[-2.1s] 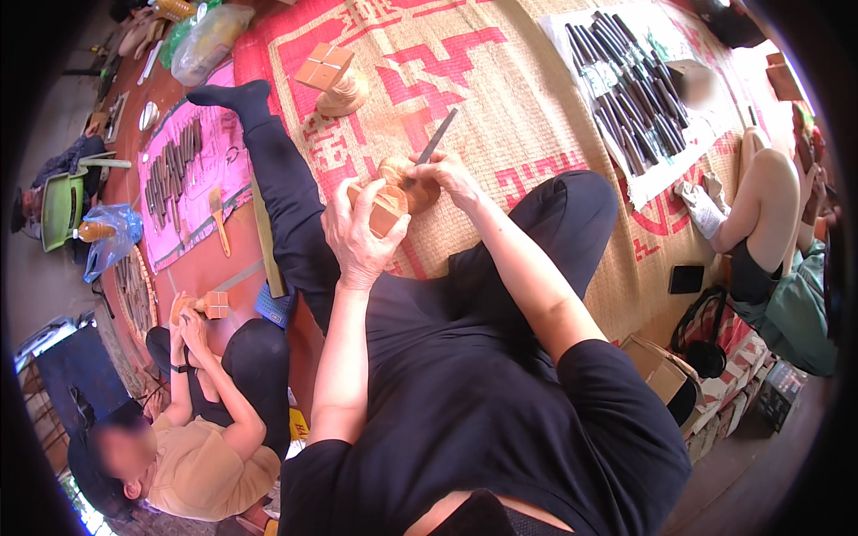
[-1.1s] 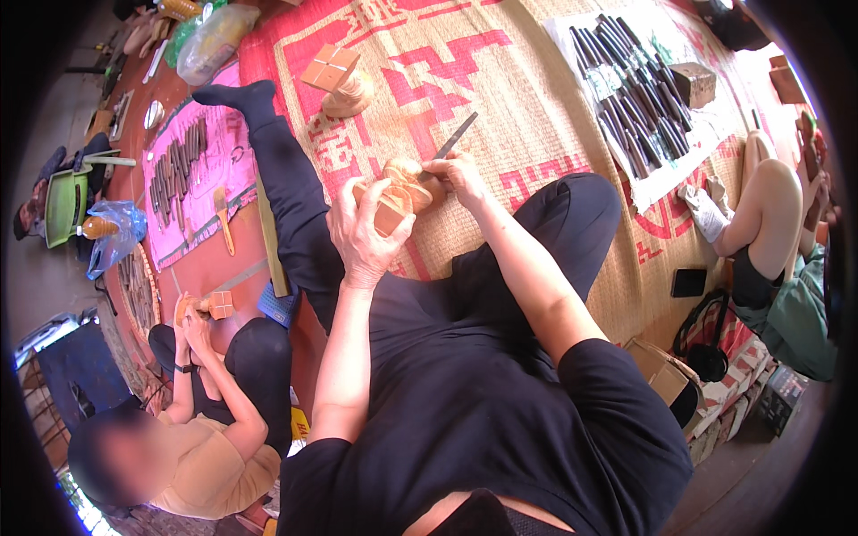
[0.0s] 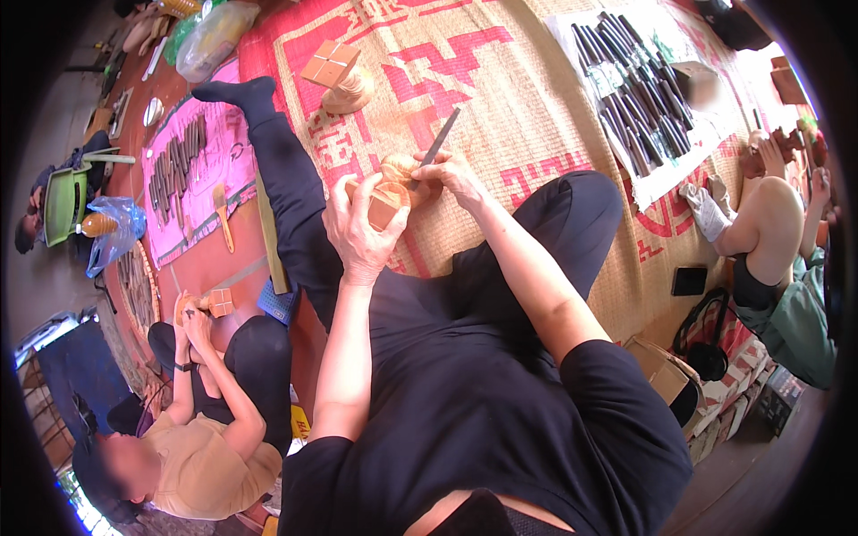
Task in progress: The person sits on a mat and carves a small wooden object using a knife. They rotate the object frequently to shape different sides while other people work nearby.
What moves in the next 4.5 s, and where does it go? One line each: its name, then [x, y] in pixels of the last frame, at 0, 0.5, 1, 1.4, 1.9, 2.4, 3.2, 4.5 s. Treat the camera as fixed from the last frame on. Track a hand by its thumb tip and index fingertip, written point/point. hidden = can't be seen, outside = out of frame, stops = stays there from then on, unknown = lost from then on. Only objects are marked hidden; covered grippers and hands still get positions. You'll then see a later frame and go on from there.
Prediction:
flat metal carving knife: [440, 139] [457, 139] [465, 141] [478, 140] [480, 145] [468, 160] [464, 158] [472, 159]
right hand: [417, 172]/[415, 162] [433, 160]/[435, 160] [447, 158]/[440, 156] [455, 154]/[450, 149] [456, 160]/[452, 155] [441, 174]/[445, 172] [435, 176]/[435, 165] [444, 170]/[442, 169]

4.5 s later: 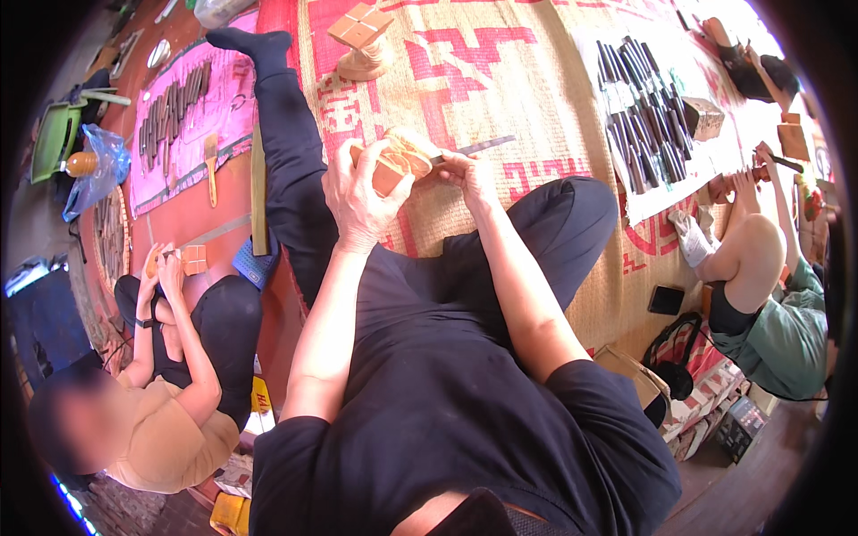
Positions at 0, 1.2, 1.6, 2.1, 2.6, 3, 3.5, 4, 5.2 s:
flat metal carving knife: [476, 147] [476, 145] [471, 143] [473, 138] [466, 133] [455, 133] [454, 133] [452, 131] [464, 134]
left hand: [408, 176]/[383, 143] [410, 178]/[385, 144] [412, 175]/[386, 141] [408, 177]/[385, 145] [405, 181]/[384, 147] [405, 185]/[386, 147] [403, 195]/[399, 148] [408, 190]/[398, 145] [424, 187]/[403, 156]
right hand: [447, 153]/[444, 153] [444, 150]/[446, 149] [439, 153]/[440, 152] [443, 146]/[443, 149] [434, 146]/[432, 141] [426, 155]/[414, 149] [420, 153]/[423, 152] [421, 153]/[425, 155] [433, 152]/[434, 150]

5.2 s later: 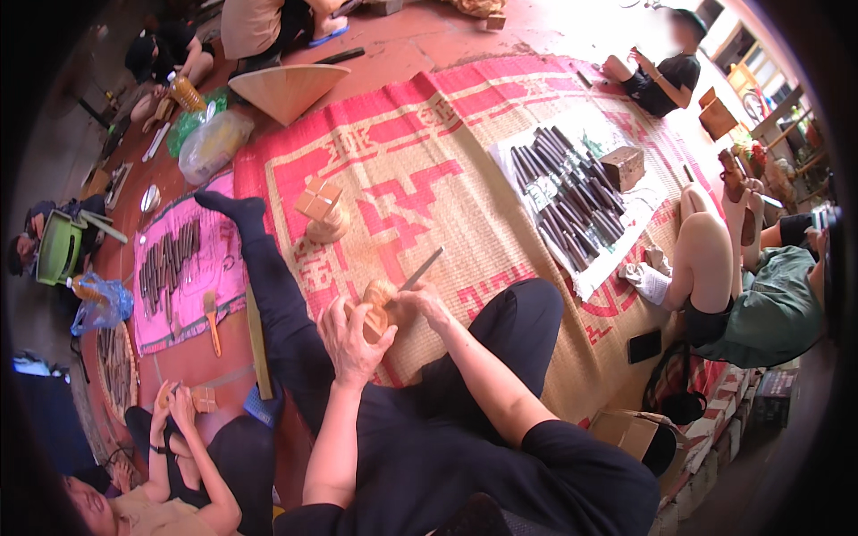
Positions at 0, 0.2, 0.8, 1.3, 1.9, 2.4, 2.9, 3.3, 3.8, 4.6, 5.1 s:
left hand: [392, 329]/[370, 308] [388, 330]/[369, 306] [377, 339]/[356, 309] [385, 343]/[368, 311] [386, 345]/[372, 313] [388, 345]/[373, 312] [385, 344]/[370, 312] [386, 341]/[370, 310] [381, 340]/[364, 309] [385, 338]/[369, 307] [383, 331]/[365, 301]

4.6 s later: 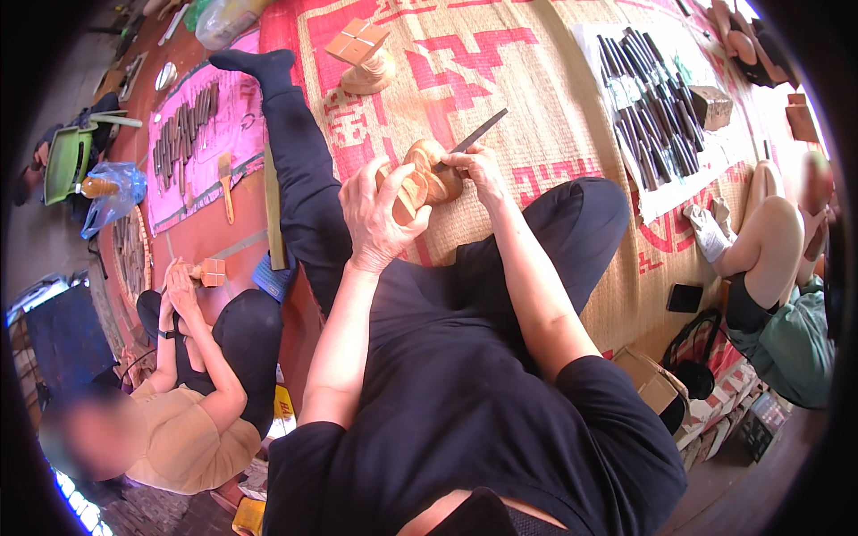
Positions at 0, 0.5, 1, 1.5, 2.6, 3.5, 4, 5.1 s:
flat metal carving knife: [476, 135] [471, 138] [471, 139] [473, 140] [484, 141] [478, 148] [482, 154] [484, 152]
left hand: [423, 207]/[408, 168] [422, 199]/[404, 161] [429, 195]/[413, 155] [429, 191]/[413, 154] [419, 181]/[396, 149] stops

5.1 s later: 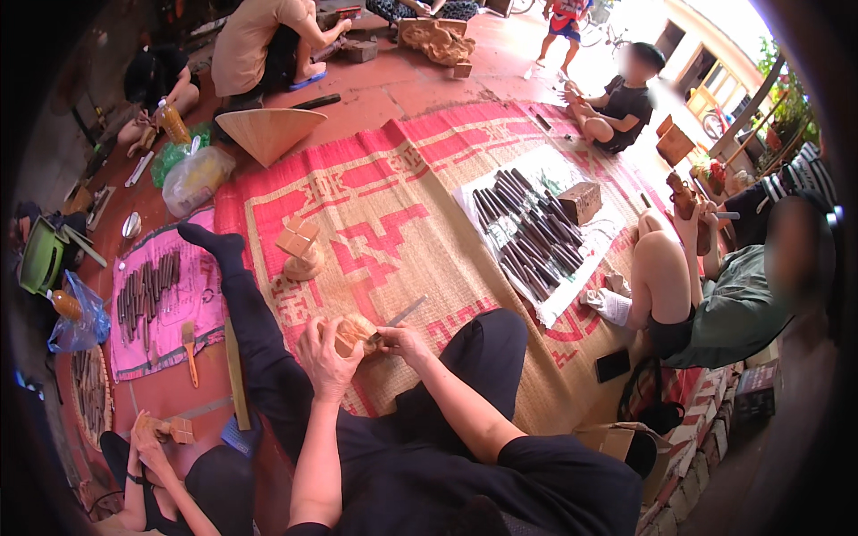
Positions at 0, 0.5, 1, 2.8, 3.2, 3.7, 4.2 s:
flat metal carving knife: [402, 316] [398, 313] [407, 308] [389, 305] [396, 302] [398, 300] [385, 300]
left hand: [354, 344]/[339, 321] [357, 344]/[340, 320] [355, 347]/[336, 325] [359, 351]/[342, 326] [363, 355]/[349, 329] [362, 366]/[347, 338] [361, 364]/[347, 336]
right hand: [380, 329]/[385, 329] [377, 329]/[381, 330] [381, 323]/[381, 323] [369, 329]/[368, 325] [370, 325]/[372, 323] [371, 321]/[372, 318] [363, 321]/[362, 316]

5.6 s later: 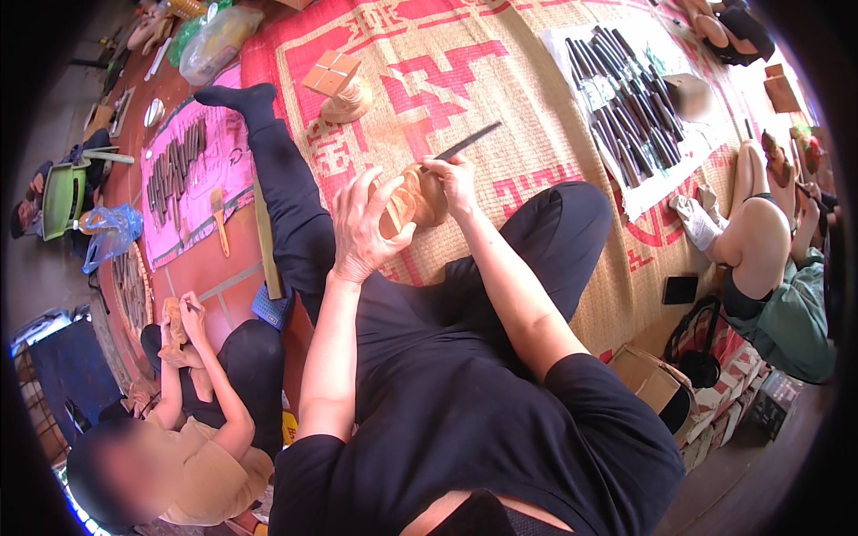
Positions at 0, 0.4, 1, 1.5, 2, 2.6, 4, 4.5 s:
carved wooden figurine with square base: [409, 202] [409, 202] [407, 199] [405, 198] [407, 198] [404, 196] [355, 196] [355, 196]
flat metal carving knife: [464, 143] [458, 150] [457, 156] [457, 158] [464, 160] [477, 157] [530, 127] [583, 133]
left hand: [409, 225]/[399, 179] [407, 218]/[397, 173] [405, 216]/[394, 170] [402, 216]/[388, 170] [402, 213]/[387, 168] [401, 216]/[368, 160] [127, 269]/[146, 194] outside/[99, 491]
right hand: [425, 164]/[427, 158] [425, 170]/[425, 159] [425, 174]/[426, 168] [424, 178]/[427, 175] [429, 172]/[432, 171] [444, 157]/[455, 160] [490, 133]/[502, 128] [528, 131]/[531, 124]

